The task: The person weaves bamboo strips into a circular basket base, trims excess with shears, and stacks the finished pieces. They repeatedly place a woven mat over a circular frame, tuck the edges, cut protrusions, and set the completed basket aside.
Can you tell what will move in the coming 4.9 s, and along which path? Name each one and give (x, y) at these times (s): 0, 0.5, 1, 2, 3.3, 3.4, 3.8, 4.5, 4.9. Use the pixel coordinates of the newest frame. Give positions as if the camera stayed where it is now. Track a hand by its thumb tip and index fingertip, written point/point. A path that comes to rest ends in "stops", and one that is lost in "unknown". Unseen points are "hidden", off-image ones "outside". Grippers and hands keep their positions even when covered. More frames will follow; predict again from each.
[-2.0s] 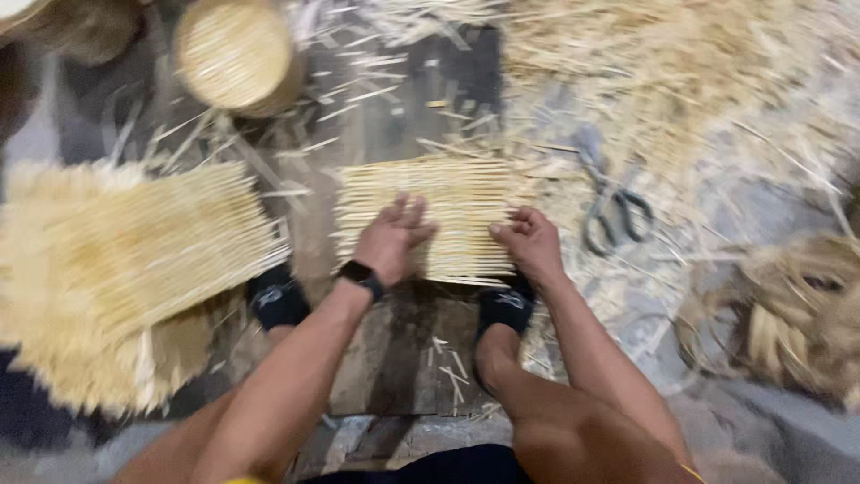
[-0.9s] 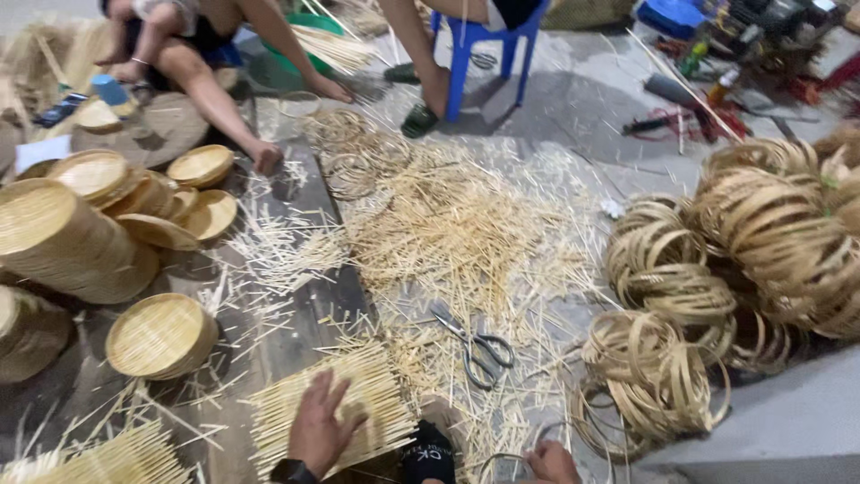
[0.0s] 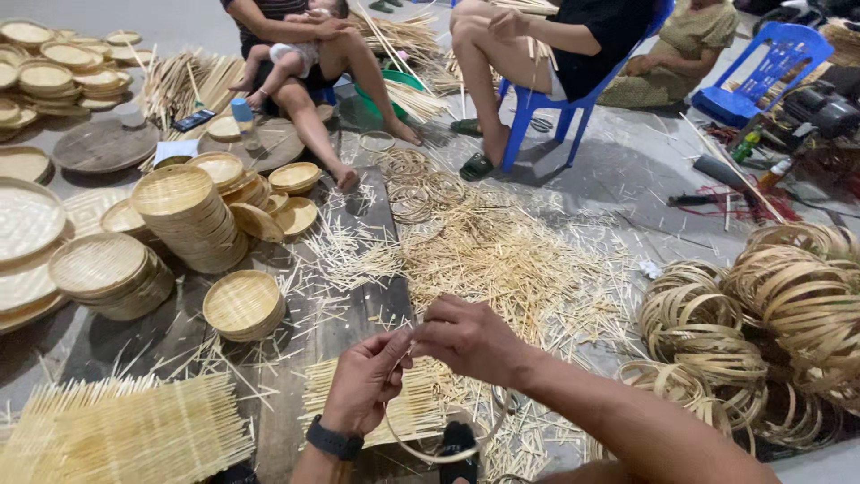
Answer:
woven bamboo mat: (370, 399) (370, 399) (370, 399) (370, 399) (370, 399) (370, 399) (370, 399) (369, 373) (376, 375)
thin bamboo hoop: (445, 407) (439, 420) (403, 379) (361, 346) (368, 399) (368, 398) (370, 400) (370, 386) (376, 382)
left hand: (400, 334)/(412, 337) (366, 326)/(374, 374) (318, 326)/(346, 331) (305, 313)/(301, 336) (330, 405)/(324, 403) (329, 405)/(324, 403) (332, 408)/(325, 405) (356, 357)/(357, 352) (359, 354)/(359, 354)
right hand: (409, 351)/(415, 339) (385, 370)/(396, 364) (402, 316)/(398, 324) (410, 298)/(415, 326) (401, 385)/(405, 381) (402, 384)/(406, 381) (404, 388)/(409, 386) (355, 438)/(358, 380) (358, 435)/(357, 392)

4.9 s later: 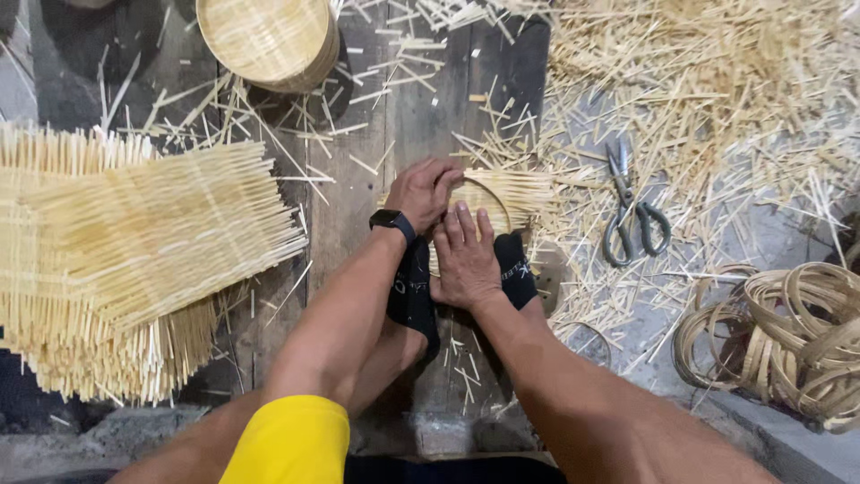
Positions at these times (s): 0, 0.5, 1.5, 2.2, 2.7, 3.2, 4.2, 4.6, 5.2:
woven bamboo mat: (474, 215) (455, 225) (450, 236) (490, 233) (469, 242) (480, 250) (488, 252) (481, 261) (468, 239)
thin bamboo hoop: (470, 219) (455, 222) (449, 229) hidden hidden hidden hidden hidden hidden
round wooden mold with block handle: hidden hidden hidden (480, 221) (453, 229) (464, 232) (480, 236) (477, 245) (480, 234)
metal shears: (629, 206) (629, 206) (629, 206) (617, 216) (594, 233) (604, 257) (539, 241) (536, 238) (518, 225)
left hand: (456, 173)/(455, 169) (448, 164)/(449, 161) (408, 190)/(407, 206) (464, 263)/(478, 253) (482, 242)/(429, 198) (478, 258)/(477, 202) (488, 271)/(485, 216) (471, 275)/(494, 224) (475, 265)/(482, 206)
right hand: (435, 275)/(442, 223) (464, 173)/(464, 173) (419, 175)/(437, 183) (652, 250)/(657, 244) (593, 265)/(605, 253) (592, 270)/(581, 283) (553, 260)/(574, 247) (556, 250)/(575, 240) (541, 245)/(567, 230)

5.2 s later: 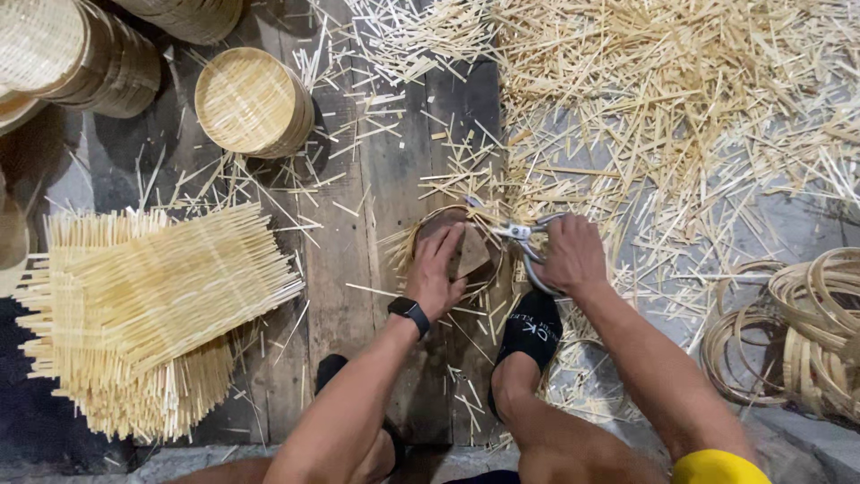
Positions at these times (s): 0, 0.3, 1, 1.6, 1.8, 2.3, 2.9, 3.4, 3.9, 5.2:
woven bamboo mat: (446, 255) (443, 251) (446, 252) (448, 254) (451, 254) (459, 240) (467, 232) (468, 239) (464, 261) hidden
round wooden mold with block handle: (460, 250) (457, 252) (460, 250) (464, 257) (464, 260) (464, 251) (470, 244) (470, 250) (464, 262) (480, 284)
metal shears: (521, 235) (527, 240) (532, 247) (546, 245) (529, 241) (540, 239) (543, 230) (537, 229) (524, 237) (628, 224)
left hand: (461, 280)/(456, 223) (452, 287)/(465, 230) (461, 284)/(461, 228) (458, 287)/(476, 235) (458, 294)/(481, 242) (472, 289)/(487, 255) (489, 272)/(462, 210) (473, 279)/(466, 215) (463, 279)/(486, 235) (489, 240)/(484, 231)
right hand: (536, 254)/(562, 235) (535, 255)/(561, 237) (536, 265)/(563, 244) (543, 261)/(579, 249) (538, 256)/(567, 247) (558, 252)/(567, 236) (551, 248)/(578, 226) (547, 244)/(572, 223) (541, 251)/(561, 227) (515, 265)/(518, 259)

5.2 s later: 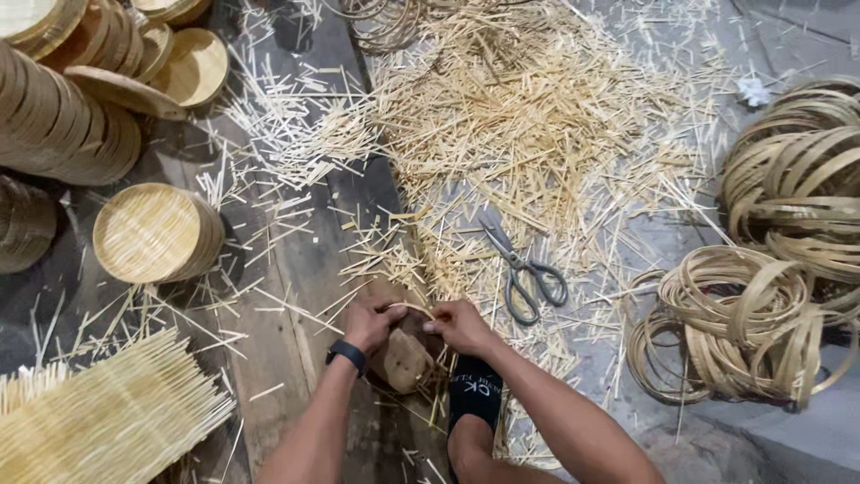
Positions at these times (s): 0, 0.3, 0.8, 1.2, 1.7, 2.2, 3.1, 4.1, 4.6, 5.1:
woven bamboo mat: hidden hidden hidden hidden hidden hidden (381, 327) (222, 241) (156, 225) (150, 229)
thin bamboo hoop: (400, 347) (404, 345) (396, 350) (399, 339) (391, 342) (386, 339) (377, 329) (212, 243) (143, 226) (135, 232)
round wooden mold with block handle: (402, 355) (403, 352) (397, 349) (397, 335) (392, 338) (385, 337) (414, 339) (431, 353) (443, 347) (436, 350)
left hand: (400, 311)/(395, 303) (401, 306)/(396, 300) (365, 336)/(361, 338) (357, 337)/(361, 335) (376, 364)/(380, 362) (377, 366)/(378, 359) (340, 306)/(353, 314) (229, 301)/(238, 283) (182, 276)/(183, 256) (185, 277)/(175, 257)
right hand: (429, 329)/(432, 322) (425, 325)/(432, 319) (427, 333)/(442, 333) (434, 328)/(436, 323) (429, 349)/(433, 348) (419, 356)/(419, 353) (416, 354)/(427, 322) (454, 357)/(448, 325) (470, 351)/(459, 329) (462, 350)/(453, 324)

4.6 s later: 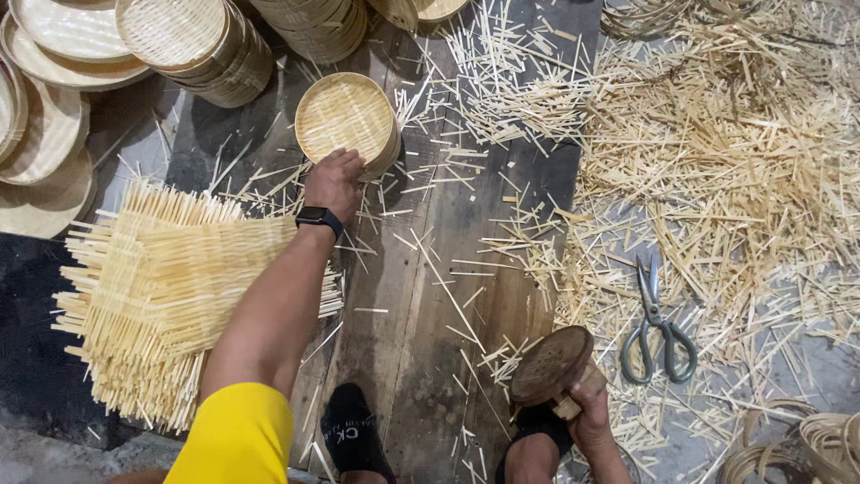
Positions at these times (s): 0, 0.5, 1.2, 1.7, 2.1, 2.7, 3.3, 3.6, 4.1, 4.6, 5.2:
round wooden mold with block handle: (554, 368) (546, 367) (492, 322) (480, 351) hidden hidden hidden hidden hidden hidden hidden
woven bamboo mat: (226, 273) (226, 273) (247, 284) (406, 316) (484, 323) (492, 317) (509, 309) stops
bundle of bamboo hoops: (813, 454) (813, 454) (813, 454) (813, 454) (813, 454) (813, 454) outside outside outside stops
left hand: (352, 178)/(361, 160) (357, 181)/(358, 159) (343, 286)/(345, 253) (404, 347)/(416, 330) (468, 354)/(463, 324) (444, 308)/(418, 282) (421, 267)/(387, 237) (435, 273)/(405, 238) (455, 292)/(431, 258) (679, 457)/(721, 451) (556, 414)/outside
right hand: (576, 386)/(568, 356) (569, 381)/(565, 348) (532, 338)/(523, 336) (582, 327)/(537, 326) (531, 337)/(534, 321) (594, 347)/(616, 336) outside outside outside outside outside

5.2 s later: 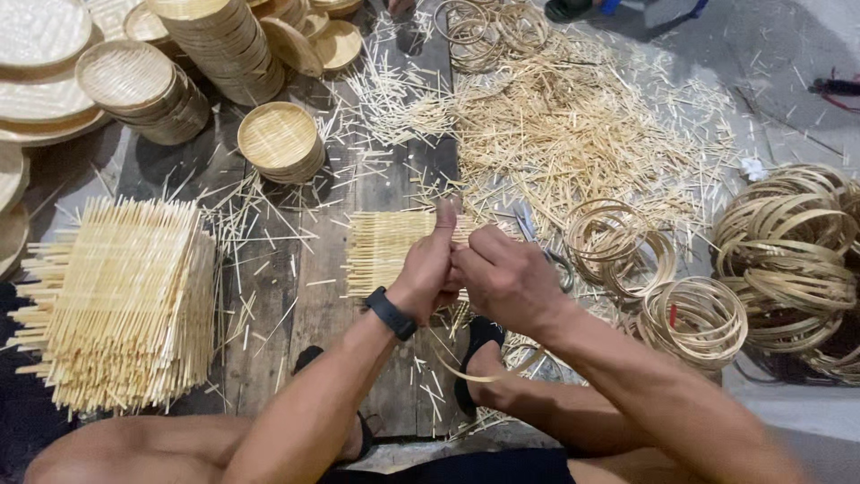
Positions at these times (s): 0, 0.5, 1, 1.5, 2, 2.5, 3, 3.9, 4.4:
woven bamboo mat: (403, 255) (403, 255) (403, 255) (403, 255) (403, 255) (403, 255) (403, 255) (403, 255) (441, 243)
thin bamboo hoop: (486, 320) (450, 249) (446, 260) (432, 249) (422, 259) (413, 263) (414, 266) (422, 261) (433, 254)
left hand: (442, 203)/(442, 264) (384, 197)/(396, 211) (386, 196)/(379, 222) (372, 184)/(372, 206) (379, 233)/(375, 233) (377, 259)/(370, 254) (379, 259)/(369, 255) (383, 249)/(378, 248) (423, 222)/(425, 219)
right hand: (459, 265)/(464, 262) (508, 195)/(485, 215) (495, 197)/(484, 234) (494, 209)/(479, 239) (463, 245)/(465, 241) (448, 255)/(453, 251) (451, 259)/(455, 257) (453, 247)/(461, 236) (413, 299)/(413, 252)

